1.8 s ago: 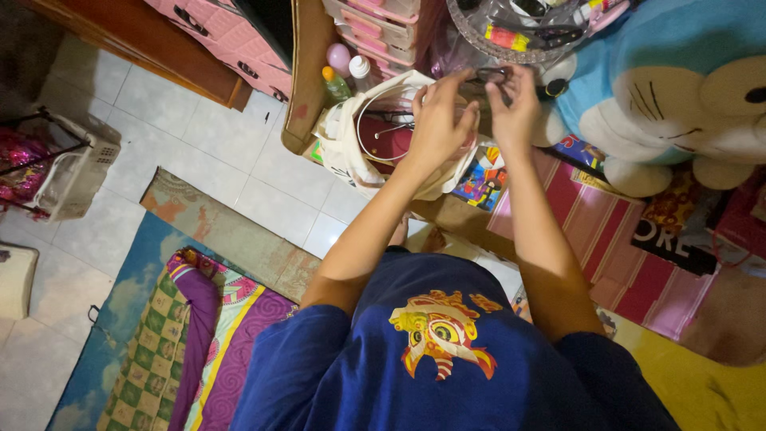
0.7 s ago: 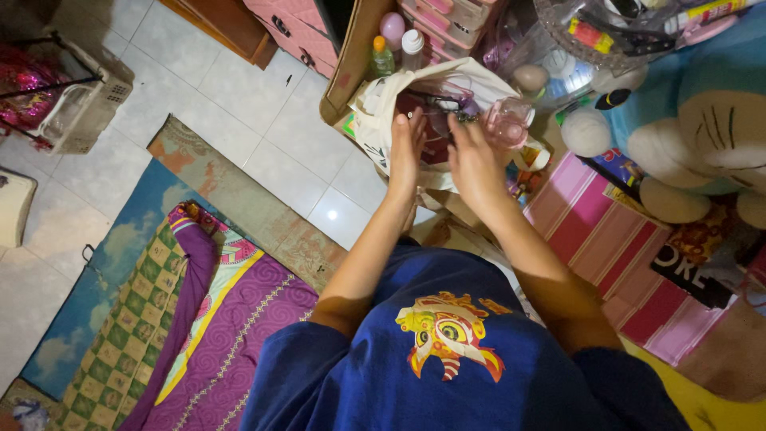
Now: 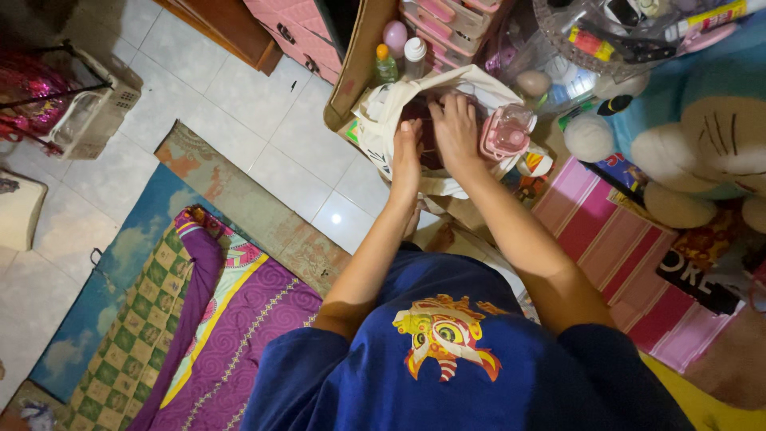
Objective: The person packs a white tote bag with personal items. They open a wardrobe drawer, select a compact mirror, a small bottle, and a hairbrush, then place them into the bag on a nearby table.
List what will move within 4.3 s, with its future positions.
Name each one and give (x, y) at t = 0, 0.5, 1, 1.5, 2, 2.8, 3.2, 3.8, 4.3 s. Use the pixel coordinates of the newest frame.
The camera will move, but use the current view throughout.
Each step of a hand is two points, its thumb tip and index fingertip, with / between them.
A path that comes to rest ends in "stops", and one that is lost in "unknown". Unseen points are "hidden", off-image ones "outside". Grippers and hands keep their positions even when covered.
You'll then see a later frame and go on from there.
dark-framed eyeglasses: (446, 110) (450, 110) (446, 108) (493, 131) stops
white tote bag: (431, 129) (432, 130) (432, 130) (435, 129) (438, 128) (438, 129) (442, 134) (456, 138) (463, 139)
left hand: (403, 125)/(412, 117) (432, 144)/(428, 115) (433, 153)/(433, 121) (425, 137)/(427, 110) (432, 148)/(435, 121) (443, 162)/(453, 139) (412, 137)/(407, 105) (419, 133)/(413, 110) (424, 138)/(419, 117)
right hand: (437, 117)/(433, 99) (441, 164)/(445, 125) (447, 145)/(445, 114) (448, 142)/(447, 135) (449, 158)/(448, 131) (490, 183)/(487, 170) (508, 154)/(515, 144) (538, 157)/(537, 151) (543, 158)/(544, 150)

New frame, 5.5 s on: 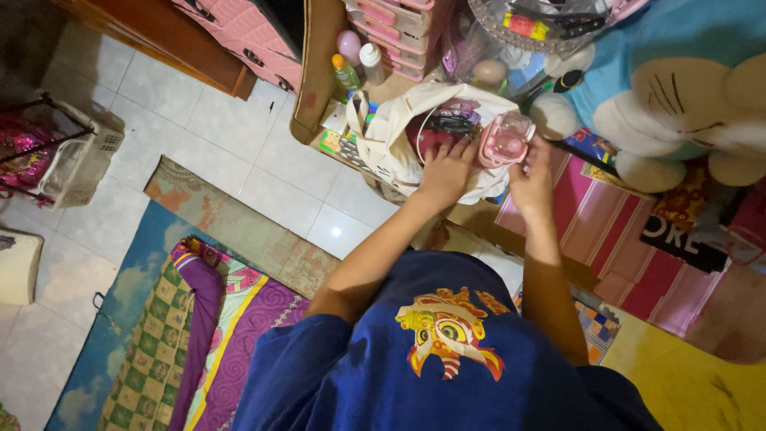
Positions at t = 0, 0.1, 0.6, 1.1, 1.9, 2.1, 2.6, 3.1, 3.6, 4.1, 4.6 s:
white tote bag: (437, 141) (437, 141) (435, 143) (433, 140) (436, 140) (438, 140) (431, 141) (431, 138) (429, 138) (434, 143) (455, 134)
left hand: (471, 168)/(476, 138) (470, 169)/(472, 148) (469, 169)/(470, 145) (471, 182)/(462, 165) (402, 151)/(401, 121) (395, 150)/(401, 113) (477, 166)/(468, 138) (507, 165)/(486, 128) (495, 185)/(472, 149) (453, 210)/(448, 184) (340, 223)/(303, 188)
right hand: (510, 154)/(529, 129) (509, 160)/(526, 137) (509, 158)/(532, 136) (507, 167)/(534, 143) (507, 166)/(524, 146) (516, 168)/(528, 147) (510, 162)/(524, 150) (519, 154)/(518, 146) (513, 167)/(522, 153) (527, 177)/(537, 165) (350, 221)/(328, 183)

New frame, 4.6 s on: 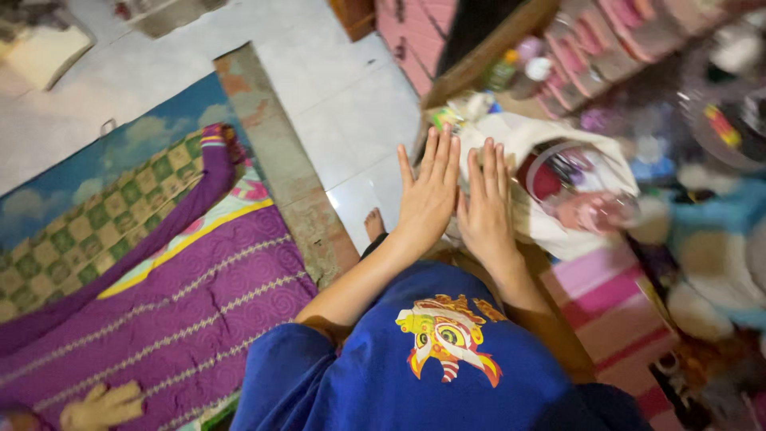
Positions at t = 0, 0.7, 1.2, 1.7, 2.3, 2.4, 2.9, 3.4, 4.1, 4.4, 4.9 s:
left hand: (453, 188)/(452, 137) (291, 86)/(271, 42) outside outside outside outside outside outside outside outside outside
right hand: (462, 192)/(474, 147) (297, 85)/(284, 43) outside outside outside outside outside outside outside outside outside

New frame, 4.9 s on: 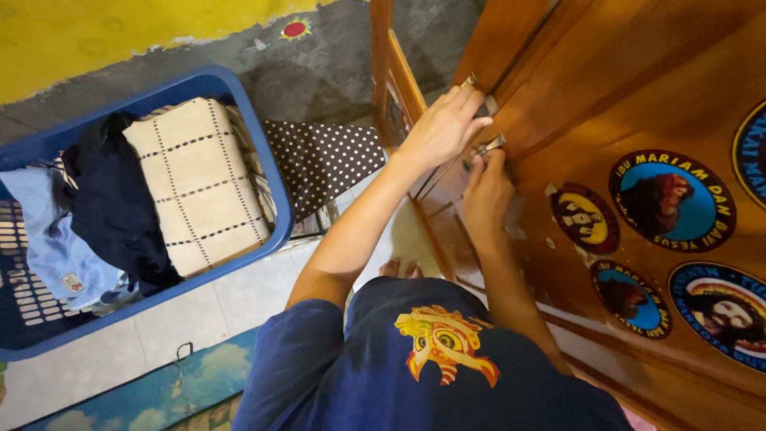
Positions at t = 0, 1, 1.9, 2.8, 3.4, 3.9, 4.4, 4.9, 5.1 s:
wooden wardrobe door with stickers: (628, 227) (613, 229) (559, 224) (494, 291) (495, 357) (548, 426) outside outside outside
left hand: (490, 122)/(480, 99) (475, 107)/(467, 106) (372, 276)/(375, 250) (313, 414)/(304, 392) outside outside outside outside outside
right hand: (477, 157)/(484, 153) (451, 173)/(458, 169) (384, 285)/(387, 252) outside/(325, 429) outside outside outside outside outside

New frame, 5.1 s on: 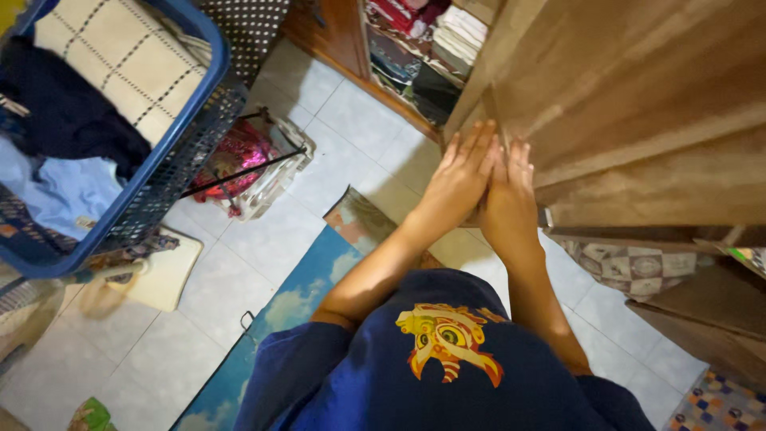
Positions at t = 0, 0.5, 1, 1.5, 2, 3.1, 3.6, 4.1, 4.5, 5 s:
wooden wardrobe door with stickers: (622, 120) outside stops
left hand: (482, 173)/(493, 133) (421, 103)/(420, 61) (448, 44)/(457, 3) outside outside outside outside outside (365, 1)/(383, 2) outside
right hand: (485, 185)/(499, 139) (428, 113)/(427, 62) (454, 53)/outside (437, 1)/outside outside outside outside outside (384, 12)/outside outside

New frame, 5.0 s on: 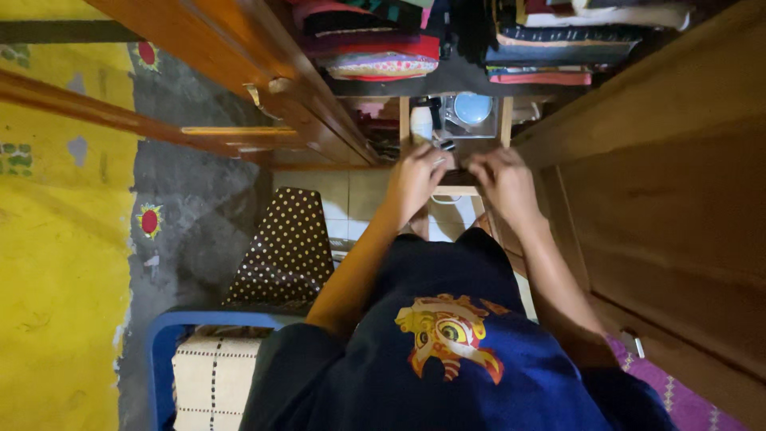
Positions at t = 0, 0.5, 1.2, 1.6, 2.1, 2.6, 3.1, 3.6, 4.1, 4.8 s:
clear plastic case: (472, 117) (466, 122) (465, 123) (467, 125) (468, 122) (466, 121) (468, 130) (476, 66) (470, 43) (466, 46)
left hand: (443, 168)/(444, 157) (471, 171)/(448, 136) (452, 165)/(446, 146) (443, 156)/(442, 137) (452, 131)/(452, 112) (449, 124)/(440, 106) (446, 158)/(438, 134) (452, 127)/(461, 106) (459, 84)/(462, 57) (435, 141)/(441, 128)
right hand: (474, 169)/(475, 156) (480, 152)/(476, 119) (471, 155)/(472, 143) (476, 152)/(478, 146) (479, 132)/(485, 133) (472, 141)/(475, 138) (485, 159)/(502, 141) (481, 106)/(501, 86) (478, 72)/(484, 72) (468, 153)/(475, 105)

